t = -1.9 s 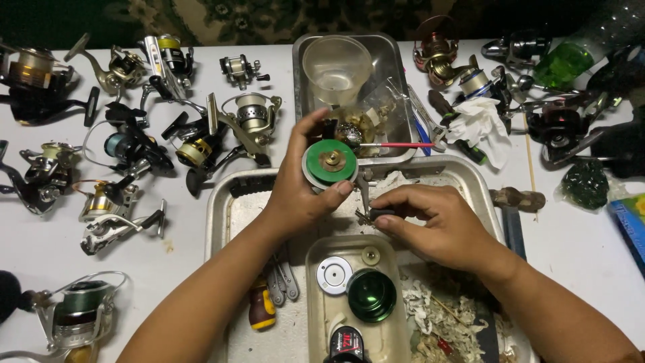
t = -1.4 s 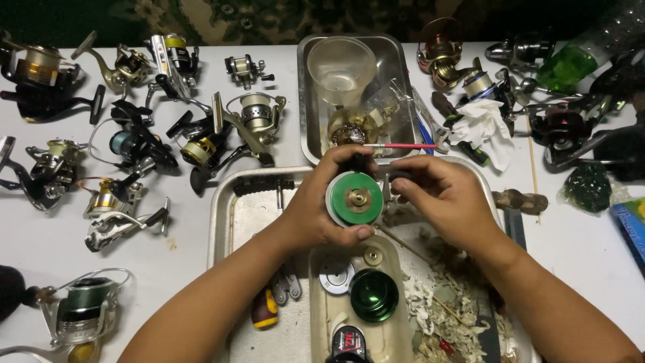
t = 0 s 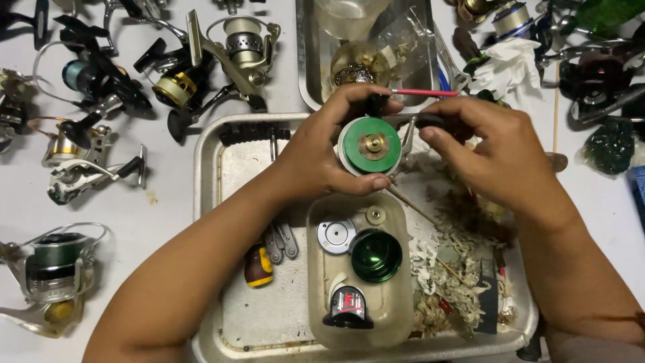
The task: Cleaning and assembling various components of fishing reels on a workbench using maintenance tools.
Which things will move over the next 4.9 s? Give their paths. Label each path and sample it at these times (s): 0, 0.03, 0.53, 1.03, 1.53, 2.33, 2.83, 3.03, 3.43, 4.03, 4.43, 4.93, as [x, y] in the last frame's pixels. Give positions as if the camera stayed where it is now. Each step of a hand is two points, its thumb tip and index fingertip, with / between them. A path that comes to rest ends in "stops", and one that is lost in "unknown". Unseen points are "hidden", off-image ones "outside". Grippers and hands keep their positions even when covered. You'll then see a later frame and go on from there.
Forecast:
green fishing reel body with crank: [371, 146] [371, 146] [370, 149] [365, 145] [361, 142] [368, 147] [372, 151] [373, 149] [380, 152] [359, 132] [372, 143] [368, 145]
left hand: [389, 187]/[385, 95] [388, 186]/[384, 95] [384, 183]/[386, 99] [383, 177]/[385, 96] [365, 142]/[374, 100] [353, 128]/[380, 110] [368, 144]/[385, 110] [363, 132]/[382, 110] [366, 127]/[387, 120] [336, 95]/[370, 95] [367, 116]/[381, 114] [364, 124]/[380, 107]
right hand: [426, 139]/[425, 119] [421, 142]/[418, 122] [436, 136]/[440, 123] [425, 202]/[421, 188] [406, 218]/[399, 211] [403, 208]/[405, 205] [432, 145]/[425, 130] [426, 152]/[425, 110] [400, 182]/[405, 148] [412, 146]/[409, 131] [429, 149]/[433, 125] [434, 156]/[433, 140]

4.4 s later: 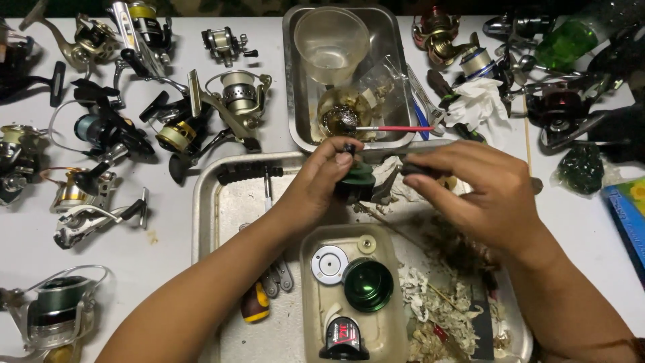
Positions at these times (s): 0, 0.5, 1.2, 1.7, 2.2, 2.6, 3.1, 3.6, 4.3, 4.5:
green fishing reel body with crank: [356, 180] [352, 182] [347, 177] [349, 182] [356, 181] [363, 181] [376, 173] [379, 185] [373, 176] [367, 163]
left hand: [350, 157]/[364, 153] [346, 165]/[362, 148] [336, 156]/[356, 143] [341, 163]/[361, 146] [350, 162]/[361, 148] [352, 153]/[351, 162] [356, 161]/[375, 157] [367, 170]/[390, 160] [353, 160]/[374, 157] [358, 138]/[376, 142]
right hand: [406, 185]/[408, 163] [411, 191]/[410, 175] [383, 237]/[385, 233] [387, 206]/[380, 179] [390, 186]/[390, 180] [380, 222]/[376, 160] [404, 187]/[390, 145] [410, 185]/[391, 160] [412, 173]/[383, 140] [417, 182]/[390, 144]

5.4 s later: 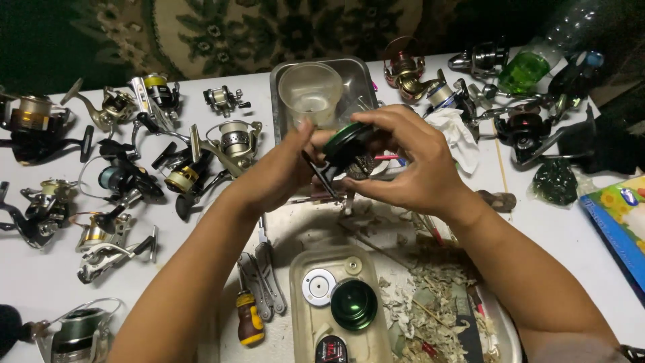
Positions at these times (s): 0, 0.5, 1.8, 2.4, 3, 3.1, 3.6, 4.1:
green fishing reel body with crank: [350, 150] [364, 175] [245, 100] [265, 104] [269, 110] [269, 110] [274, 115] [275, 115]
small clear plastic bag: [352, 123] [352, 123] [350, 121] [356, 119] [375, 97] [377, 84] [377, 79] [376, 74]
clear plastic cup: [310, 92] [310, 92] [310, 92] [310, 92] [310, 92] [310, 92] [310, 90] [330, 91]
left hand: [310, 117]/[366, 147] [374, 215]/[365, 150] [215, 85]/[262, 86] [240, 97]/[276, 96] [244, 103]/[283, 99] [244, 102]/[281, 99] [251, 107]/[286, 103] [252, 109]/[287, 106]
right hand: [340, 180]/[352, 113] [359, 194]/[378, 165] [352, 132]/[354, 130] [370, 106]/[363, 89] [375, 81]/[382, 82] [377, 69]/[381, 66] [344, 113]/[338, 108] [341, 131]/[335, 119]

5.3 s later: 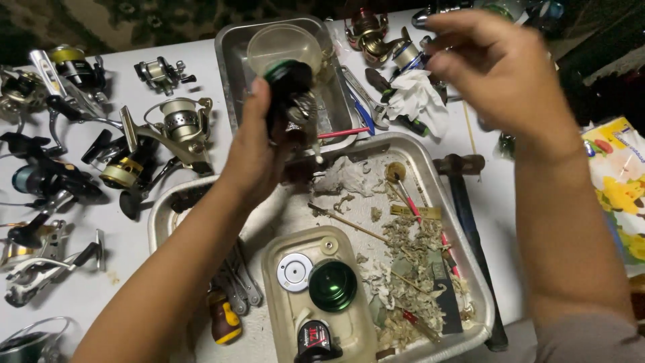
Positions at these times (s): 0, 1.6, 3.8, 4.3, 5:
green fishing reel body with crank: [292, 96] [361, 213] [365, 200] stops
plastic bottle of green liquid: outside outside [370, 33] [358, 43] [357, 58]
left hand: [258, 83]/[294, 75] [285, 198]/[294, 174] unknown
right hand: [429, 64]/[431, 24] [365, 232]/[345, 193] [336, 32]/outside [323, 48]/outside [322, 69]/[311, 5]

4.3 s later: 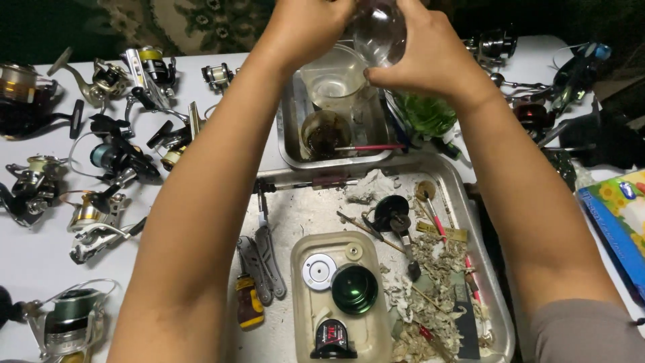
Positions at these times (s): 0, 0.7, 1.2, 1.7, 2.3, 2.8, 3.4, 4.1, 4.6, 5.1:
plastic bottle of green liquid: [401, 71] [398, 82] [395, 83] [400, 85] [402, 96] [402, 95] [401, 95] [399, 92] [394, 82] [389, 76]
blue bottle cap: hidden [343, 28] [337, 34] [319, 30] hidden hidden hidden hidden [324, 36] [337, 5]
left hand: outside/[345, 7] [355, 15]/[352, 26] outside/[317, 41] outside/[325, 37] [293, 45]/[293, 41] [289, 43]/[289, 40] [290, 40]/[293, 39] [296, 38]/[298, 28] [326, 18]/[327, 24] [338, 5]/outside
right hand: [372, 74]/[376, 9] [367, 92]/[365, 35] [367, 94]/[363, 34] [371, 98]/[367, 38] [375, 112]/[366, 60] [375, 113]/[364, 61] [373, 116]/[364, 62] [372, 106]/[366, 50] [361, 98]/[352, 32] [356, 83]/[356, 10]

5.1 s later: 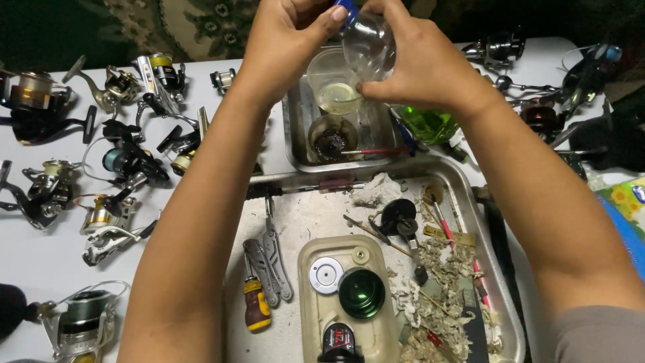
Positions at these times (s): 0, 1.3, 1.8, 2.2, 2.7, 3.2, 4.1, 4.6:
green fishing reel body with crank: [400, 219] [400, 219] [400, 219] [400, 219] [400, 219] [400, 218] [301, 29] [292, 47]
plastic bottle of green liquid: [396, 79] hidden hidden [545, 49] stops
small red-handled brush: [375, 151] [375, 151] [375, 151] [375, 151] [375, 151] [375, 151] [375, 151] [371, 127]
left hand: [346, 9]/outside [295, 73]/[303, 51] [298, 150]/[311, 130] [324, 204]/[335, 184] [318, 222]/[327, 207] [336, 190]/[346, 174] [299, 16]/[309, 19] [284, 39]/[294, 34]

